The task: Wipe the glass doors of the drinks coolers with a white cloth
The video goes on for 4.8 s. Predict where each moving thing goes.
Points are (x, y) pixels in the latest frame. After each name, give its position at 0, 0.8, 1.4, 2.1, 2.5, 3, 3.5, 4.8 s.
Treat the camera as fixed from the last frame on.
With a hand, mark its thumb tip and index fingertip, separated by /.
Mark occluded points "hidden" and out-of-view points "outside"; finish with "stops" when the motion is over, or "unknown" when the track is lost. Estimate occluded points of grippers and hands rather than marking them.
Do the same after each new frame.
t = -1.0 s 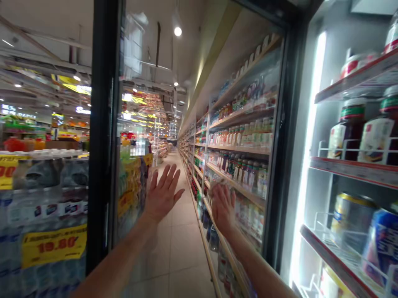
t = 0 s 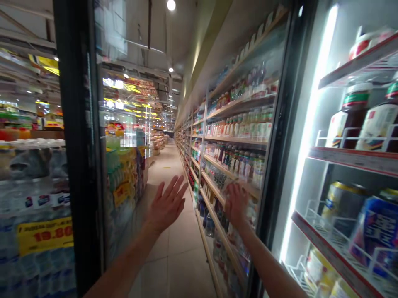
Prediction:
white cleaning cloth: (234, 189) (240, 146) (202, 147) (236, 192) (235, 196) (204, 207) (192, 215) (198, 187)
left hand: (183, 197)/(189, 183) (182, 197)/(188, 183) (182, 197)/(187, 183) (175, 215)/(173, 198) (174, 218)/(173, 200) (170, 237)/(163, 214) (168, 233)/(163, 210) (167, 233)/(164, 211)
right hand: (227, 196)/(228, 183) (231, 156)/(233, 143) (202, 166)/(195, 156) (221, 205)/(226, 193) (215, 207)/(222, 194) (204, 221)/(204, 207) (198, 225)/(194, 212) (195, 204)/(190, 191)

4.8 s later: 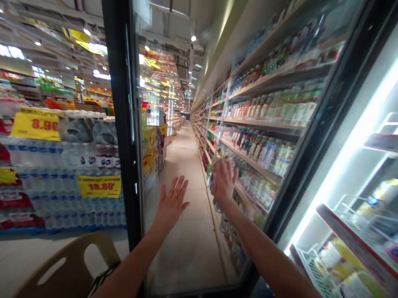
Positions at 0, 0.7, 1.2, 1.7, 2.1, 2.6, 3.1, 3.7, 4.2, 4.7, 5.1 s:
white cleaning cloth: (221, 164) (220, 150) (224, 151) (227, 156) (221, 161) (268, 150) (256, 144) (203, 156) (227, 125) (206, 140) (267, 142)
left hand: (189, 199)/(188, 181) (215, 207)/(217, 191) unknown
right hand: (216, 179)/(213, 167) (219, 164)/(217, 150) (219, 166)/(221, 152) (234, 167)/(234, 154) (232, 170)/(231, 157) (247, 164)/(253, 150) (243, 159)/(248, 145) (201, 168)/(197, 152) (212, 150)/(208, 137) (206, 155)/(199, 143) (250, 153)/(256, 139)

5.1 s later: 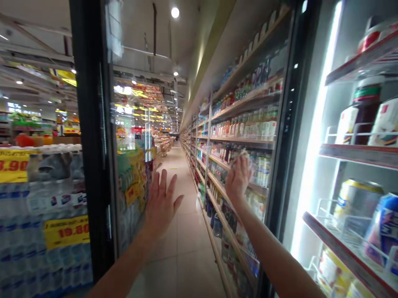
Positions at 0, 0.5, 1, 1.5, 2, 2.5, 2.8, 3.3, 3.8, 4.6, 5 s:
white cleaning cloth: (243, 160) (231, 158) (209, 152) (161, 136) (175, 154) (192, 150) (202, 147) (199, 123) (237, 126) (228, 122) (224, 148)
left hand: (181, 192)/(176, 174) (194, 183)/(189, 163) (198, 179)/(193, 160) (179, 155)/(179, 138) (177, 174)/(185, 163) (187, 156)/(197, 145) (193, 152)/(202, 144) (201, 141)/(212, 131) (240, 141)/(244, 132) (231, 139)/(235, 131) (217, 156)/(226, 149)
right hand: (230, 172)/(234, 158) (225, 170)/(227, 156) (203, 167)/(206, 146) (222, 165)/(227, 147) (222, 165)/(220, 149) (221, 164)/(219, 150) (221, 164)/(219, 150) (224, 164)/(227, 148) (248, 157)/(255, 144) (249, 158)/(253, 145) (245, 159)/(250, 145)

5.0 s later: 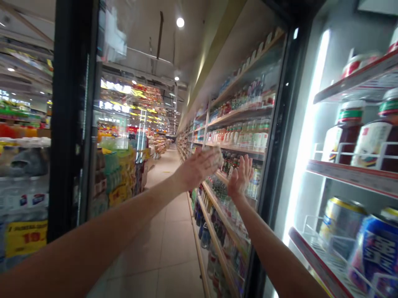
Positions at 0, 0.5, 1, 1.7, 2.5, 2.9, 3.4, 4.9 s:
white cleaning cloth: (213, 158) (152, 131) (157, 172) (197, 201) (216, 199) (181, 210) (148, 200) (151, 168)
left hand: (206, 166)/(216, 160) (160, 161)/(168, 147) (149, 188)/(162, 178) (187, 204)/(200, 196) (210, 207)/(220, 200) (170, 221)/(184, 213) (136, 220)/(151, 210) (158, 183)/(165, 166)
right hand: (235, 171)/(240, 157) (232, 172)/(233, 158) (233, 173)/(233, 159) (233, 172)/(233, 159) (237, 173)/(234, 159) (237, 173)/(235, 159) (237, 173)/(236, 160) (184, 184)/(184, 167)

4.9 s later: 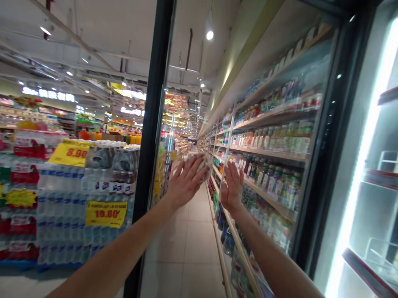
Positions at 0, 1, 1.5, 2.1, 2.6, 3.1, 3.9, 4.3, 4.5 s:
white cleaning cloth: (197, 166) (240, 166) (237, 169) (232, 183) (276, 178) (263, 155) (244, 152) (218, 172) (254, 169)
left hand: (202, 179)/(209, 165) (205, 186)/(199, 161) (208, 187)/(204, 163) (213, 196)/(212, 168) (211, 197)/(213, 170) unknown
right hand: (224, 183)/(226, 167) (233, 181)/(233, 167) (234, 185)/(235, 170) (237, 197)/(233, 183) (265, 192)/(268, 178) (260, 169)/(260, 156) (241, 170)/(242, 153) (225, 186)/(222, 170) (240, 187)/(242, 172)

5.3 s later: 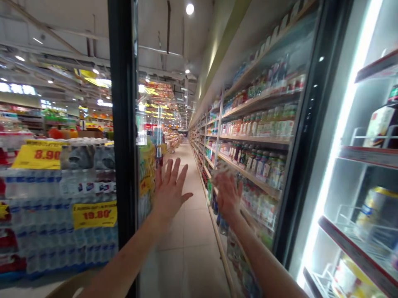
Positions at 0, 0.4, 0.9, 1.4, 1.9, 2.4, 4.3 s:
white cleaning cloth: (222, 175) (235, 180) (248, 181) (227, 197) (219, 204) (232, 205) (273, 240)
right hand: (221, 192)/(218, 177) (226, 196)/(227, 182) (232, 196)/(236, 181) (224, 212)/(223, 197) (221, 218)/(219, 203) (232, 218)/(227, 205) (264, 247)/(270, 234)

